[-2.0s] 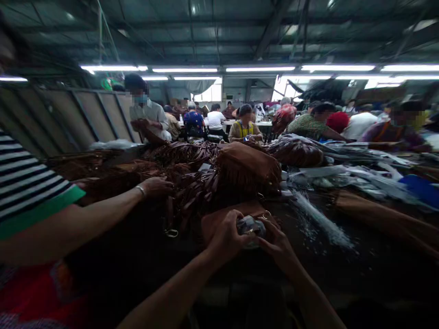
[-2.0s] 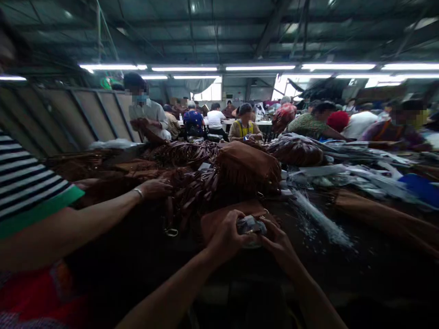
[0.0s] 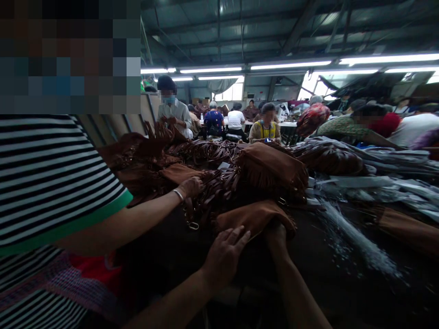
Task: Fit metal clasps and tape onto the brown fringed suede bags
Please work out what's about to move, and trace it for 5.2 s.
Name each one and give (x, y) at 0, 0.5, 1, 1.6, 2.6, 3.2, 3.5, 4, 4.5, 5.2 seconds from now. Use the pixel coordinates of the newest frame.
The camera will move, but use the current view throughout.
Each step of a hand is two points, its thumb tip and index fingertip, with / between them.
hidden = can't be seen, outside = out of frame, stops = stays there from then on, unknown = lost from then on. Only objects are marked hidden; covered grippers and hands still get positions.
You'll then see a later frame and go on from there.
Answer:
left hand: (235, 250)/(250, 231) (230, 245)/(247, 228) (232, 252)/(239, 233) (219, 261)/(226, 250) (205, 234)/(208, 235) (237, 235)/(242, 214) (236, 229)/(240, 214) (238, 226)/(237, 213) (211, 196)/(211, 198) unknown
right hand: (264, 224)/(261, 219) (257, 228)/(254, 220) (276, 227)/(272, 230) (227, 263)/(226, 256) (291, 243)/(290, 239) (297, 253)/(291, 236) (293, 250)/(289, 237) (303, 248)/(295, 242) stops

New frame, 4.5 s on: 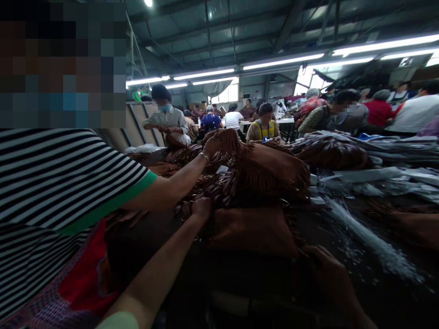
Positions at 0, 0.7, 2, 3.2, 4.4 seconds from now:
small metal clasp: hidden hidden (294, 278) (304, 291) (306, 253)
right hand: (306, 256)/(301, 253) (306, 255)/(299, 252) (293, 288)/(294, 292) (310, 301)/(301, 284) (315, 259)/(311, 252)

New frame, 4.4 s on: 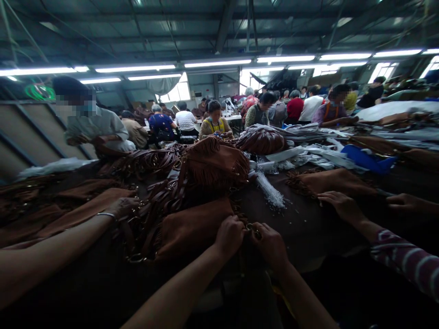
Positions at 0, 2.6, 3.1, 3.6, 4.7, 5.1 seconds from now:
brown fringed suede bag: (197, 228) (206, 146) (206, 150) (211, 155) hidden hidden
brown fringed suede bag: hidden hidden hidden hidden (192, 190) (184, 230)
left hand: (245, 229)/(245, 232) (200, 146)/(198, 141) (198, 155)/(201, 155) (182, 166)/(189, 170) (181, 187)/(186, 168) (224, 255)/(225, 235)

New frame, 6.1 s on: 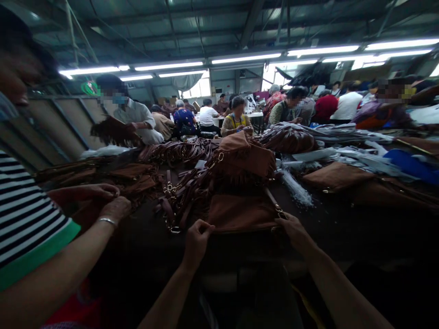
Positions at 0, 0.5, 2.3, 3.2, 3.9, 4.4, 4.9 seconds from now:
brown fringed suede bag: (240, 213) (235, 216) (234, 217) (233, 217) (227, 218) stops
left hand: (221, 226)/(217, 231) (251, 242)/(248, 247) (246, 235)/(252, 220) (255, 233)/(254, 233) (254, 222)/(251, 227) (255, 224)/(253, 228) (256, 224)/(258, 227)
right hand: (273, 219)/(273, 216) (271, 222)/(271, 216) (256, 231)/(250, 216) (263, 223)/(259, 221) (268, 215)/(269, 216) (311, 214)/(312, 213) (265, 236)/(266, 243)

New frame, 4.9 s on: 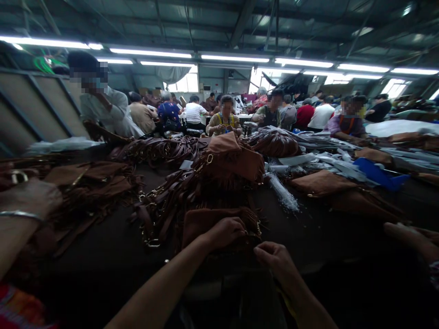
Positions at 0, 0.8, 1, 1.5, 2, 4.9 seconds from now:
left hand: (247, 234)/(249, 236) (246, 229)/(247, 229) (244, 225)/(243, 224) (241, 218)/(240, 220) (237, 216)/(238, 220) unknown
right hand: (256, 247)/(257, 253) (252, 245)/(249, 247) (246, 231)/(246, 225) (241, 221)/(239, 219) (239, 220)/(237, 217) (240, 222)/(236, 222)

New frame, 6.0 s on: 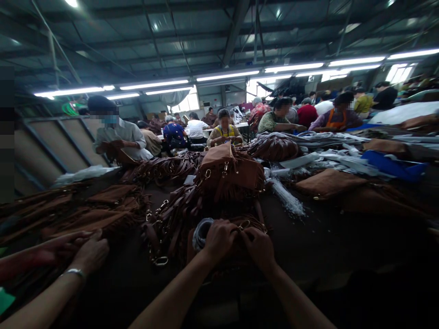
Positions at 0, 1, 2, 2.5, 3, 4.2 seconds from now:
left hand: (237, 231)/(239, 230) (237, 219)/(239, 222) (243, 222)/(244, 222) (246, 229)/(247, 224) (245, 231)/(244, 225) (249, 238)/(245, 232)
right hand: (243, 230)/(241, 233) (251, 231)/(250, 234) (253, 221)/(254, 219) (247, 224)/(248, 224) (245, 229)/(249, 228) (247, 236)/(248, 236)

